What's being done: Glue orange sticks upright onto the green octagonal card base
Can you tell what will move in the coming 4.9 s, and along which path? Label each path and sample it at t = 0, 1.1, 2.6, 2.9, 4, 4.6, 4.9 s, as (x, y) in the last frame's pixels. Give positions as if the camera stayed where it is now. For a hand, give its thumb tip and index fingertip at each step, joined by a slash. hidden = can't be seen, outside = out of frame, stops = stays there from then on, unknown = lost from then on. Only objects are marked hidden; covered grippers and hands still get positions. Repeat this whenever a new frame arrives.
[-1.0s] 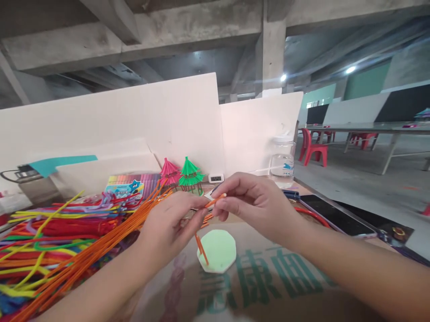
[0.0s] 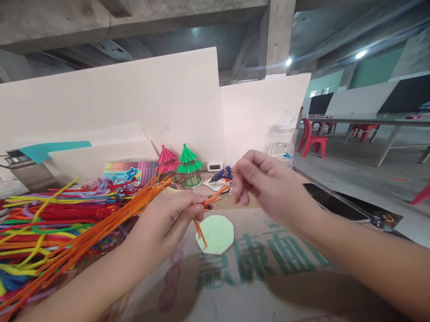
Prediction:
short orange stick: (215, 196) (216, 202) (213, 199) (214, 198) (205, 196) (216, 205) (214, 206)
left hand: (199, 203)/(203, 219) (191, 206)/(203, 198) (188, 199)/(199, 196) (187, 201)/(200, 197) (193, 200)/(206, 198) (195, 207)/(204, 204) (194, 205)/(203, 203)
right hand: (237, 156)/(241, 173) (226, 204)/(243, 216) (225, 208)/(226, 219) (222, 204)/(229, 220) (238, 190)/(239, 195) (227, 205)/(235, 219) (220, 209)/(231, 221)

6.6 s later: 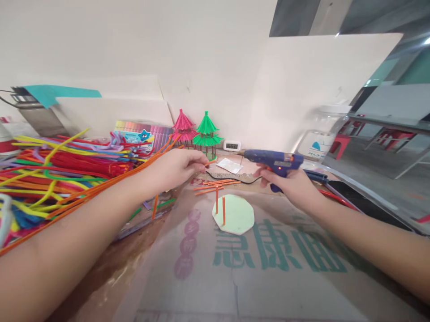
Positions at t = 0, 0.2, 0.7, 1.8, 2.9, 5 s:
short orange stick: (209, 163) (208, 171) (226, 175) (226, 176) (226, 175) (200, 132)
blue hot glue gun: (275, 162) (276, 181) (283, 185) (281, 186) (280, 186) (252, 154)
left hand: (204, 166)/(206, 168) (209, 171)/(213, 171) (216, 172)/(228, 172) (217, 173)/(227, 173) (215, 172)/(226, 173) (197, 138)/(195, 130)
right hand: (258, 170)/(256, 171) (264, 184)/(259, 193) (270, 190)/(269, 208) (266, 190)/(276, 210) (267, 190)/(278, 210) (243, 162)/(245, 163)

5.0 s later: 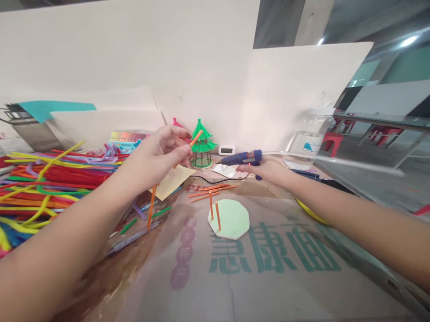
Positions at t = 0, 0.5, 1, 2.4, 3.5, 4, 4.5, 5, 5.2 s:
green octagonal card base: (229, 219) (229, 219) (229, 219) (231, 220) (240, 229) stops
short orange stick: (193, 142) (182, 148) (181, 142) (249, 209) (256, 217) (257, 223) stops
left hand: (189, 148)/(188, 141) (199, 158)/(200, 141) (208, 140)/(212, 161) (220, 232)/(229, 212) (237, 242)/(238, 243) stops

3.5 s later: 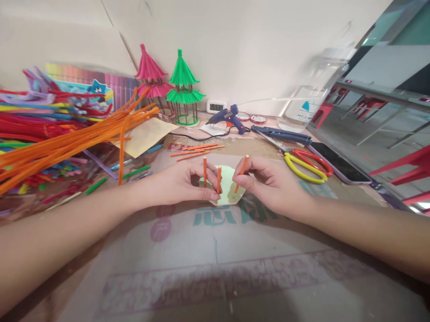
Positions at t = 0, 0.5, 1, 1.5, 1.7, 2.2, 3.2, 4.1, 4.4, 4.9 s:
green octagonal card base: (223, 186) (225, 186) (225, 185) (225, 185) (225, 185) (225, 185) (223, 183) (217, 171) (218, 172) (218, 165)
short orange stick: (241, 174) (242, 181) (241, 181) (241, 181) (241, 181) (240, 182) (240, 178) (237, 160) (238, 160) (234, 155)
left hand: (220, 199)/(220, 200) (221, 200)/(222, 200) (221, 199)/(220, 199) (221, 200)/(221, 199) (221, 200)/(221, 199) (221, 200)/(221, 199) (221, 201)/(223, 189) (214, 189)/(215, 172) (214, 188)/(212, 176) (208, 178)/(209, 170)
right hand: (234, 178)/(240, 185) (235, 184)/(241, 192) (234, 185)/(241, 193) (233, 187)/(241, 195) (233, 186)/(240, 194) (232, 188)/(237, 191) (242, 147)/(230, 150) unknown

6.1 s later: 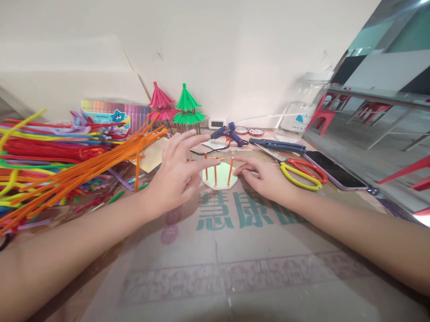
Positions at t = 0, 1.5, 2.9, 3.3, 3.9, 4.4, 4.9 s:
green octagonal card base: (220, 175) (220, 175) (219, 176) (220, 180) (221, 187) (217, 185) (221, 178)
short orange stick: (230, 172) (231, 172) (228, 172) (229, 177) (224, 186) (225, 184) (213, 174)
short orange stick: hidden hidden hidden (196, 162) (251, 175) (249, 183) (251, 181)
left hand: (197, 171)/(221, 162) (203, 175)/(222, 154) (191, 166)/(192, 167) (189, 165)/(186, 169) (223, 183)/(219, 194) (203, 198)/(206, 185) (196, 176)/(202, 172)
right hand: (245, 172)/(233, 159) (244, 172)/(233, 160) (244, 175)/(231, 164) (240, 184)/(228, 172) (258, 172)/(239, 175) (241, 165)/(240, 178) (245, 164)/(247, 178)

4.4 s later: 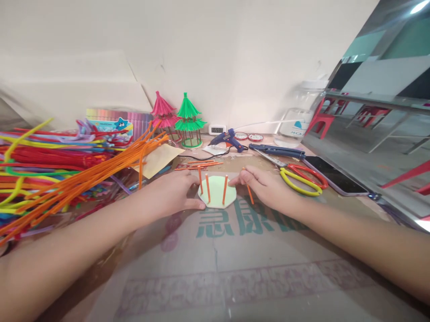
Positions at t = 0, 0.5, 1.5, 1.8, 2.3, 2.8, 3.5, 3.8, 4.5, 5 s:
green octagonal card base: (217, 191) (221, 184) (222, 184) (218, 182) (218, 182) (224, 187) stops
short orange stick: (225, 191) (213, 180) (216, 182) (226, 179) (225, 180) (218, 183) (206, 177) stops
short orange stick: (249, 190) (251, 188) (240, 183) (242, 174) (241, 174) (244, 171) (237, 186) (232, 202) (225, 191) (234, 186)
left hand: (203, 204)/(206, 191) (197, 182)/(202, 178) (208, 186)/(206, 187) (213, 190)/(210, 192) (212, 190)/(211, 193) (210, 186)/(208, 188) (196, 161)/(195, 165) (232, 198)/(238, 203) (219, 182)/(217, 190) (227, 202)/(232, 211)
right hand: (240, 171)/(240, 184) (244, 171)/(246, 184) (237, 184)/(237, 190) (240, 175)/(238, 181) (237, 178)/(234, 182) (238, 175)/(240, 185) (232, 194)/(237, 202) (226, 212)/(233, 219) (231, 203)/(231, 208) (235, 188)/(231, 184)

